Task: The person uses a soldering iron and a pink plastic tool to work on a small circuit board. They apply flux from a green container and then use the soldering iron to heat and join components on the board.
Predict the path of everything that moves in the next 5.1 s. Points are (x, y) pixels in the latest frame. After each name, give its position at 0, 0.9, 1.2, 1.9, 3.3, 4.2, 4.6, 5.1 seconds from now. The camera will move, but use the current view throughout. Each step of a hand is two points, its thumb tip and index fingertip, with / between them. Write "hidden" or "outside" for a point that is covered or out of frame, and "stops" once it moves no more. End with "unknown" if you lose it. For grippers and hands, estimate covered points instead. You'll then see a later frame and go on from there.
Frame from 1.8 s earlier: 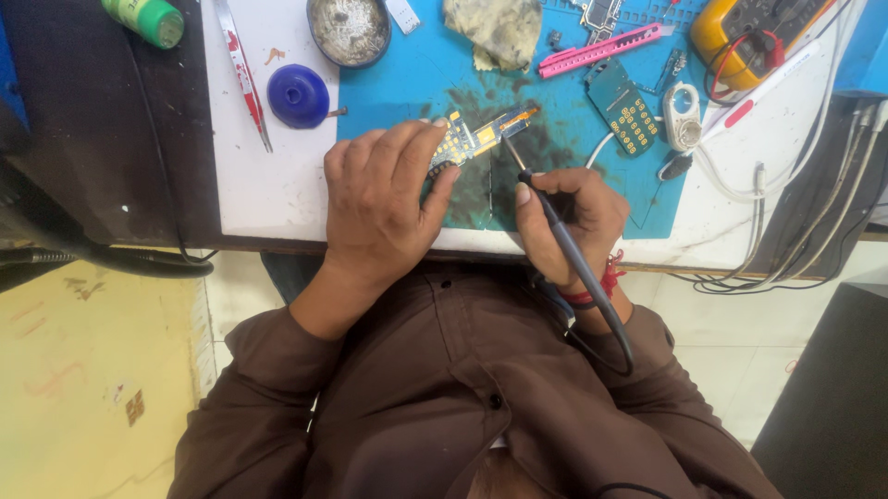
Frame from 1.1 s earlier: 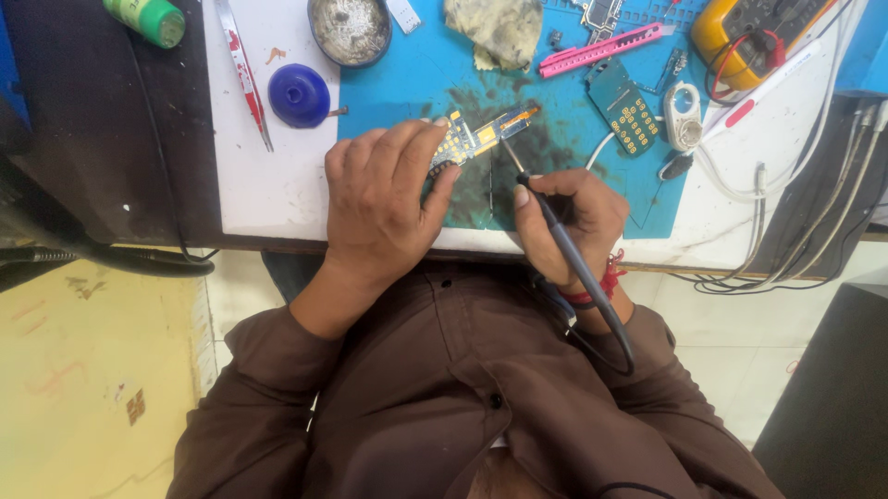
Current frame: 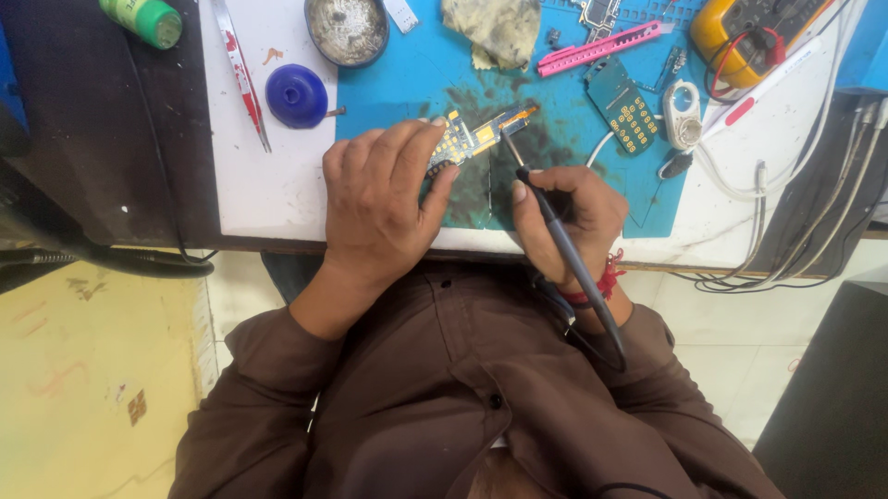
soldering iron with grey handle: (551, 222) (555, 224) (554, 221) (558, 221) (558, 218) (563, 216) (544, 227) (516, 234)
blue circuit board with gold pads: (463, 140) (465, 141) (466, 142) (465, 142) (464, 140) (464, 140) (462, 147) (461, 167)
small orange flex cable strip: (518, 118) (518, 118) (518, 118) (518, 118) (518, 118) (518, 118) (515, 121) (445, 125)
left hand: (451, 171)/(437, 123) (452, 171)/(440, 121) (453, 172)/(440, 122) (453, 171)/(439, 122) (453, 170)/(438, 122) (454, 173)/(439, 124) (453, 189)/(433, 136) (458, 258)/(449, 213)
right hand: (524, 185)/(541, 180) (527, 185)/(541, 179) (526, 184)/(542, 178) (528, 181)/(543, 177) (528, 179)/(545, 174) (536, 177)/(550, 171) (513, 192)/(517, 170) (470, 201)/(487, 159)

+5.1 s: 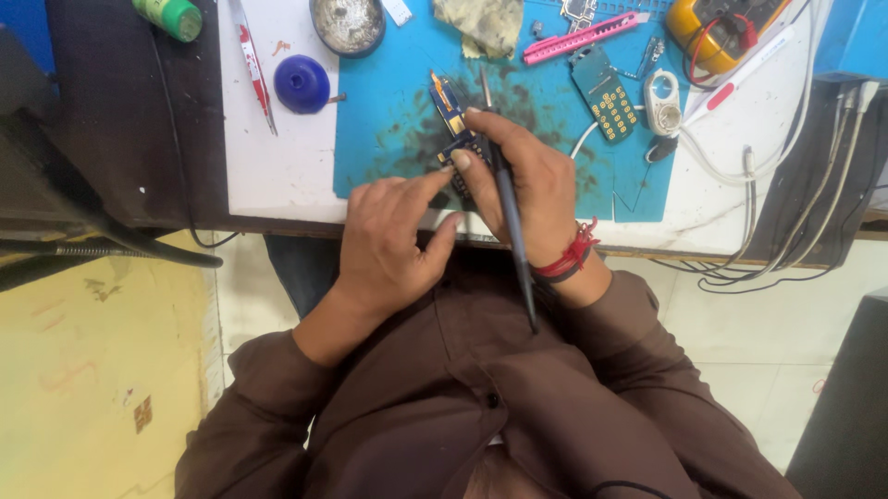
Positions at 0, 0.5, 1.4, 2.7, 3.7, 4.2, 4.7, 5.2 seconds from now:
soldering iron with grey handle: (506, 187) (472, 108) (425, 99) (502, 184) (486, 171) stops
blue circuit board with gold pads: (458, 136) (447, 164) (447, 164) (445, 137) stops
left hand: (454, 218)/(444, 170) (353, 78)/(304, 14) (339, 56)/outside (417, 86)/(412, 69) (415, 69)/(412, 72) stops
right hand: (463, 156)/(478, 113) (422, 83)/(433, 67) (361, 52)/(371, 34) (465, 158)/(479, 137) (451, 148)/(464, 125) stops

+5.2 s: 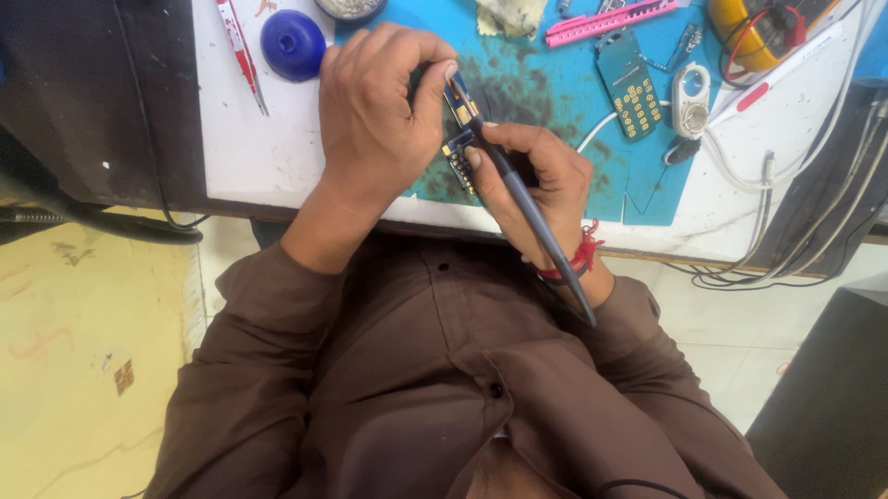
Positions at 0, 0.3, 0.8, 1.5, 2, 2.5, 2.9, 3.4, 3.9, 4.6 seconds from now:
soldering iron with grey handle: (511, 180) (511, 181) (511, 179) (510, 182) (513, 187) (516, 190) stops
right hand: (475, 153)/(490, 129) (478, 153)/(492, 131) (475, 153)/(490, 129) (478, 154)/(490, 134) (480, 154)/(492, 139) (482, 160)/(495, 146) (485, 162)/(498, 149) (488, 163)/(503, 151) (482, 157)/(496, 145) (485, 163)/(500, 151)

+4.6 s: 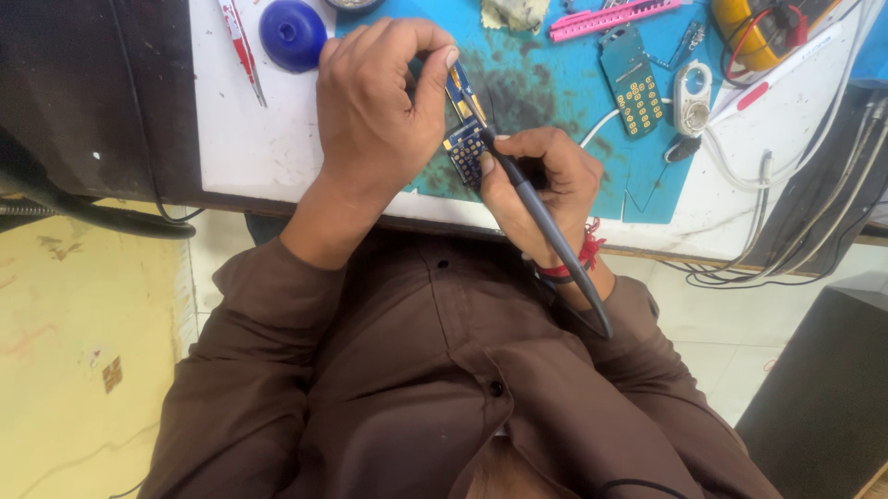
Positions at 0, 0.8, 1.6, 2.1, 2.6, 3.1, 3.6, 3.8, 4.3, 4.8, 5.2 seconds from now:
small orange flex cable strip: (454, 75) (395, 46) (389, 38) stops
left hand: (451, 50)/(443, 54) (401, 70)/(395, 37) (460, 139)/(445, 118) (462, 138)/(448, 129) (461, 138)/(447, 128) (462, 138)/(447, 127) (462, 139)/(445, 129) (459, 137)/(442, 115) (456, 139)/(432, 66) stops

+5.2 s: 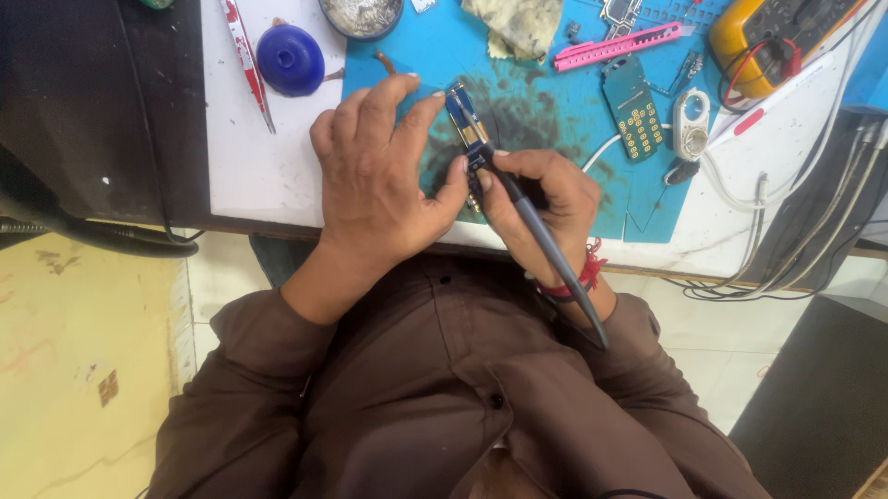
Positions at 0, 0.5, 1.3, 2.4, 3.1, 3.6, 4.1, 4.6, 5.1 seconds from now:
soldering iron with grey handle: (522, 205) (521, 205) (521, 201) (518, 200) (590, 201) (581, 261) (566, 236) (549, 233) (544, 229)
blue circuit board with gold pads: (472, 146) (473, 145) (474, 146) (474, 145) (481, 147) (477, 146) (457, 140) (455, 155) (456, 151)
left hand: (458, 165)/(436, 97) (459, 166)/(437, 98) (459, 164)/(437, 97) (459, 164)/(437, 96) (491, 196)/(468, 144) (491, 210)/(489, 160) (471, 179)/(448, 130) (452, 177)/(457, 145) (456, 174)/(459, 153)
right hand: (487, 176)/(502, 159) (486, 174)/(502, 156) (485, 170)/(501, 152) (482, 168)/(499, 148) (551, 162)/(567, 148) (559, 225)/(566, 212) (532, 203)/(548, 184) (516, 202)/(535, 191) (508, 201)/(529, 190)

